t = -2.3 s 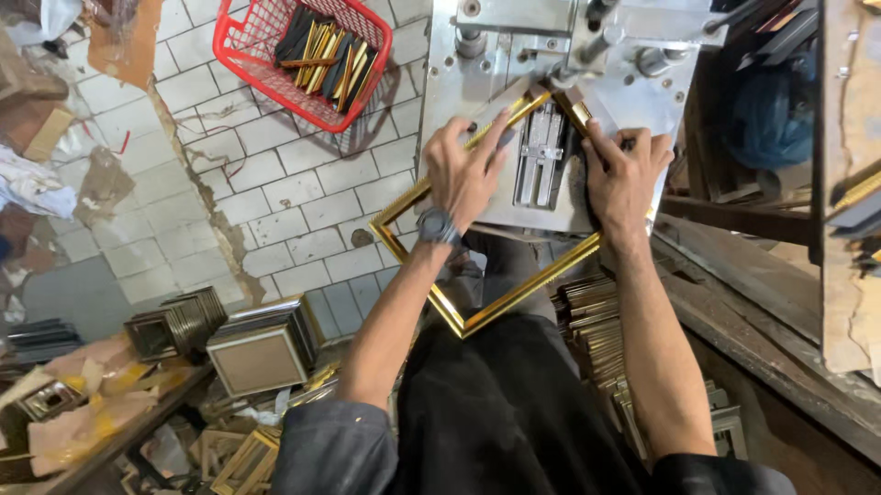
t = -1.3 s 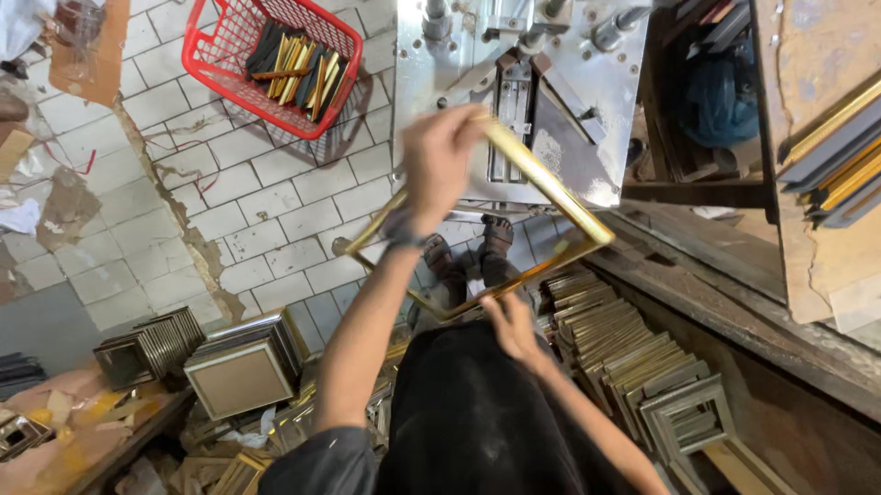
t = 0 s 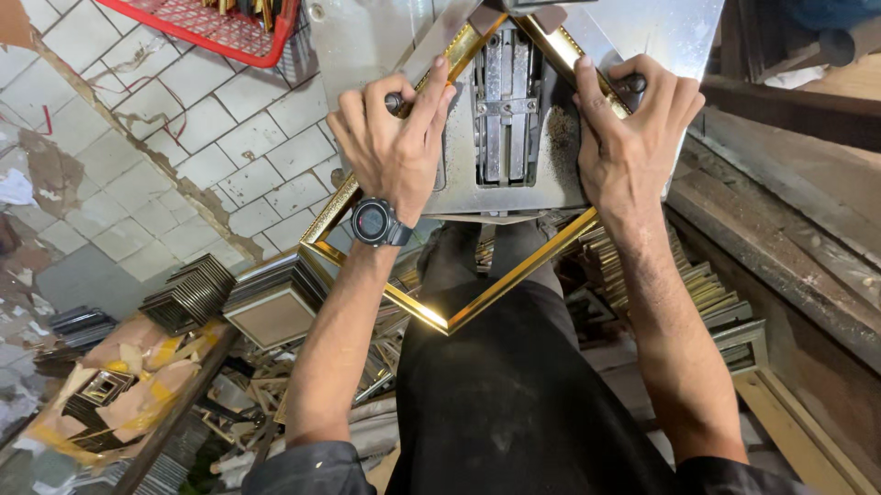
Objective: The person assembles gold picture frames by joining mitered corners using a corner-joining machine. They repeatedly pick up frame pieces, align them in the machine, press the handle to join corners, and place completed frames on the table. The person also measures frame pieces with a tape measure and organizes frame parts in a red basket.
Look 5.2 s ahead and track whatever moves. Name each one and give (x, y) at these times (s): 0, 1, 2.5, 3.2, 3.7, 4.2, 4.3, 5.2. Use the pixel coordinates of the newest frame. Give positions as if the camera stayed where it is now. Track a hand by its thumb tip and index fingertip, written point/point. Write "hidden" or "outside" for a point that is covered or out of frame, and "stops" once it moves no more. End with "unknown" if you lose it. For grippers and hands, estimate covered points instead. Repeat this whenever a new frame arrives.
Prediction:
gold picture frame: (482, 172) (480, 187) (540, 261) hidden hidden hidden hidden hidden
short gold frame strip: hidden hidden outside outside outside outside outside (807, 31)
left hand: (446, 92)/(443, 58) (454, 99)/(450, 74) (410, 236)/(372, 190) (650, 79)/(635, 33) (630, 85)/(615, 39) (627, 65)/(616, 17) (626, 63)/(615, 15) (875, 81)/(841, 46)
right hand: (598, 96)/(585, 63) (585, 100)/(583, 73) (620, 308)/(595, 294) unknown

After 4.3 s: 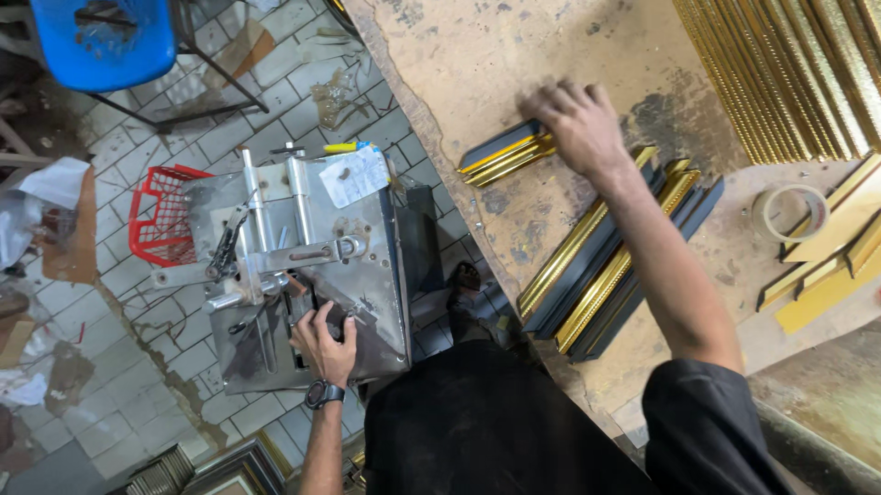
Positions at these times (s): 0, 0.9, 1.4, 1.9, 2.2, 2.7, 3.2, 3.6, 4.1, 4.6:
short gold frame strip: (507, 140) (402, 307) (324, 350) (258, 384) (277, 343) (288, 326) stops
long gold frame strip: (647, 272) (647, 277) (643, 293) (562, 329) (393, 388) (380, 349) (372, 356) (362, 366) (342, 379) (332, 392)
left hand: (351, 320)/(330, 305) (400, 339)/(391, 323) (309, 398)/(300, 382) (239, 431)/(225, 415) (260, 383)/(252, 370) (279, 353)/(266, 340) (278, 348)/(261, 339) (278, 352)/(259, 341) (275, 357)/(266, 348) (276, 353)/(266, 342)
right hand: (552, 116)/(537, 98) (619, 249)/(662, 243) (619, 258)/(635, 252) (525, 305)/(526, 294) (370, 381)/(359, 371) (366, 329)/(356, 316) (368, 326)/(358, 315) (353, 333)/(348, 320) (362, 339)/(339, 326) (348, 335)/(333, 321)

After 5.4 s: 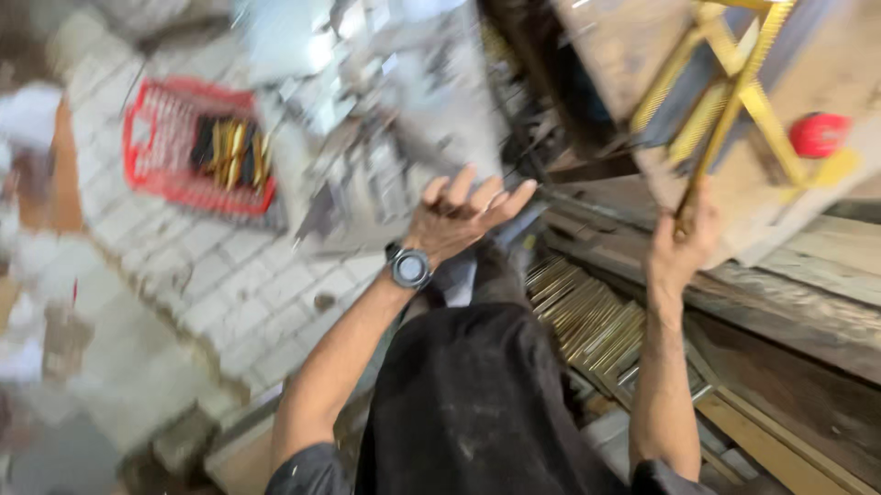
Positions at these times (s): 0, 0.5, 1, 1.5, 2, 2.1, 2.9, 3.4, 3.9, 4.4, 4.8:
long gold frame strip: (730, 117) outside outside outside outside outside outside outside outside outside (839, 4)
short gold frame strip: hidden outside (563, 18) (341, 209) (354, 178) (357, 180) (362, 180) (365, 188) (363, 181) (316, 353) (320, 343)
long gold frame strip: (757, 103) (737, 89) (743, 64) (472, 218) (457, 186) (456, 186) (460, 185) (459, 191) (461, 190) (404, 312) (390, 299)
left hand: (496, 190)/(528, 181) (607, 1)/outside (539, 73)/(536, 47) (342, 236)/(334, 213) (360, 197)/(350, 180) (359, 194)/(350, 179) (367, 195)/(340, 178) (373, 199)/(343, 188) (372, 195)/(347, 174) (402, 291)/(403, 279) (377, 286)/(371, 282)
right hand: (668, 213)/(700, 179) (697, 85)/(729, 55) (702, 91)/(723, 60) (453, 216)/(439, 199) (434, 177)/(424, 164) (438, 178)/(426, 164) (433, 177)/(430, 162) (435, 181)/(426, 165) (436, 187)/(437, 155) (469, 314)/(461, 291) (783, 84)/(827, 65)

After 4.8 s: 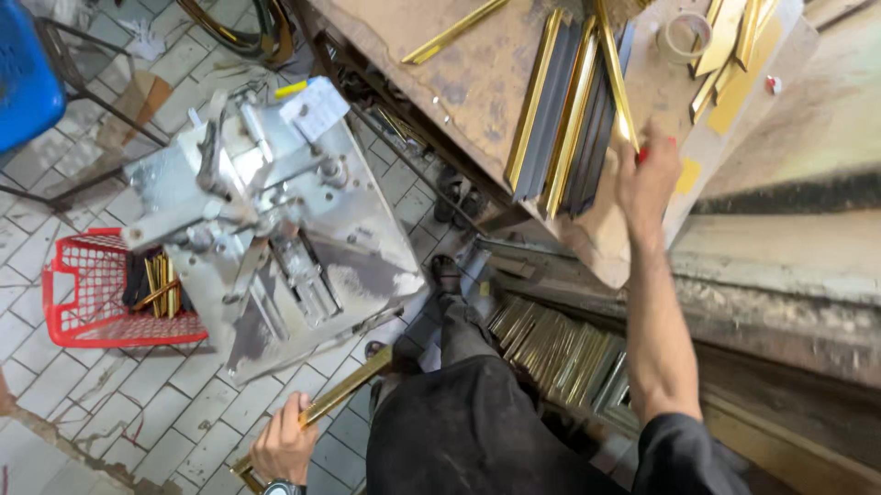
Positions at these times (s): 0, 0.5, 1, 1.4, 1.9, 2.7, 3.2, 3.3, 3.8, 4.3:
short gold frame strip: hidden hidden (433, 195) (390, 257) (346, 257) (340, 259) (337, 254) (340, 260) (339, 260) (325, 239)
long gold frame strip: (617, 80) (622, 81) (385, 372) (398, 410) (369, 370) (362, 361) (358, 364) (356, 366) stops
short gold frame strip: (249, 477) (268, 438) outside outside (274, 461) (265, 454) (270, 452) (270, 456) (270, 457) (275, 440)
long gold frame strip: (319, 406) (374, 369) (349, 458) (213, 386) (251, 337) (247, 340) (249, 332) (251, 337) (247, 344) (247, 313)
left hand: (306, 394)/(299, 391) (355, 344)/(339, 327) (342, 431)/(317, 426) (235, 403)/(206, 396) (258, 336)/(250, 314) (269, 303)/(246, 289) (276, 297)/(264, 286) (274, 297)/(264, 286) (274, 300)/(262, 289) (290, 421)/(238, 443)
right hand: (614, 136)/(641, 116) (585, 134)/(582, 137) (434, 285)/(454, 264) (426, 298)/(412, 274) (352, 264)/(342, 251) (360, 264)/(338, 254) (347, 268)/(333, 255) (352, 266)/(332, 254) (350, 266)/(331, 253) (340, 262)/(323, 246)

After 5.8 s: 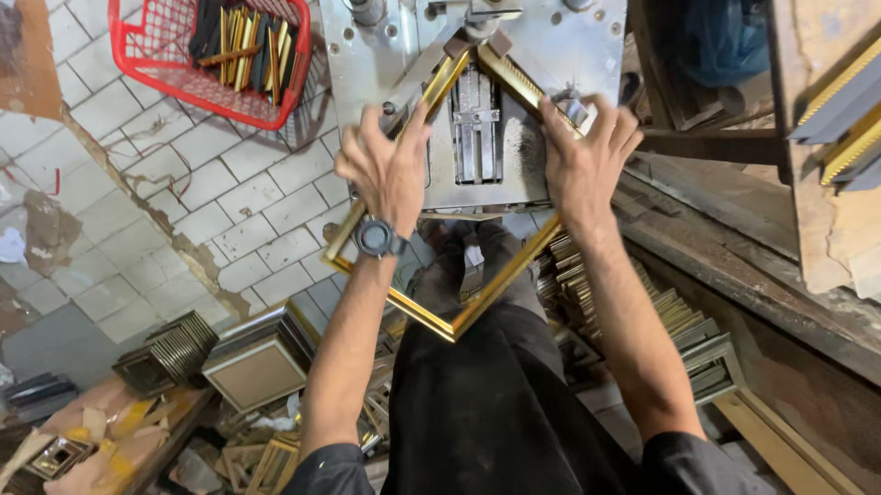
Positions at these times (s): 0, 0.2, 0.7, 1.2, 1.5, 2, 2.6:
short gold frame strip: (390, 298) (371, 286) (372, 294) (372, 288) (373, 277) (385, 288) (379, 333)
long gold frame strip: (396, 154) (395, 150) (388, 152) (392, 153) (393, 142) (398, 155) (492, 196)
short gold frame strip: (534, 99) (533, 101) (516, 94) (527, 107) (528, 96) (535, 105) (678, 232)
long gold frame strip: (523, 258) (512, 255) (511, 256) (508, 258) (511, 246) (519, 253) (535, 341)
left hand: (430, 131)/(426, 105) (436, 119)/(430, 87) (430, 114)/(405, 85) (436, 110)/(396, 80) (440, 105)/(402, 77) (445, 117)/(405, 88) (415, 255)/(372, 241)
right hand: (543, 127)/(545, 105) (538, 119)/(533, 94) (537, 115)/(528, 91) (535, 119)/(527, 89) (539, 115)/(529, 83) (534, 126)/(530, 97) (550, 314)/(530, 293)

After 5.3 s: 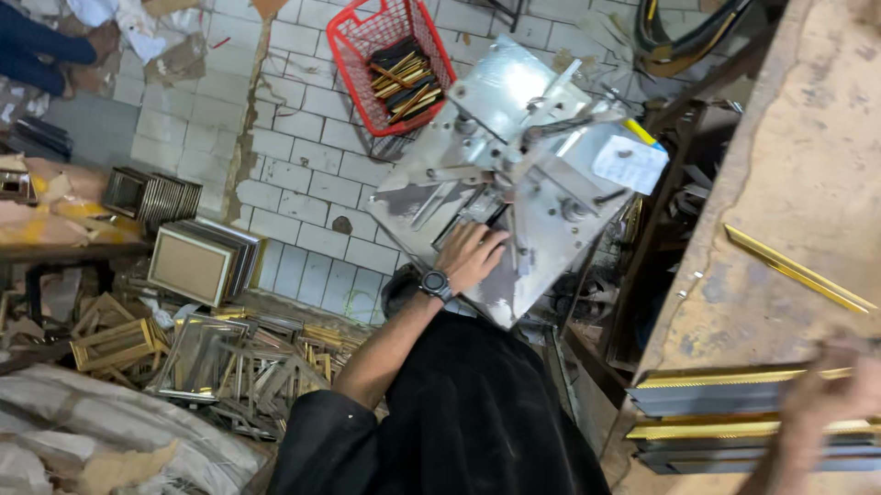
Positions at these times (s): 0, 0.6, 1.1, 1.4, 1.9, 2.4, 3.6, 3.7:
left hand: (505, 248)/(505, 234) (458, 256)/(463, 254) (368, 258)/(365, 252) (396, 278)/(399, 269) (332, 306)/(332, 298) (274, 307)/(273, 306) (282, 132)/(276, 115) (289, 119)/(282, 98)
right hand: (796, 345)/(793, 332) (480, 350)/(488, 345) (469, 451)/(467, 452) (485, 414)/(499, 402) (489, 395)/(494, 392) (439, 304)/(449, 302) (421, 153)/(431, 156) (436, 145)/(446, 147)

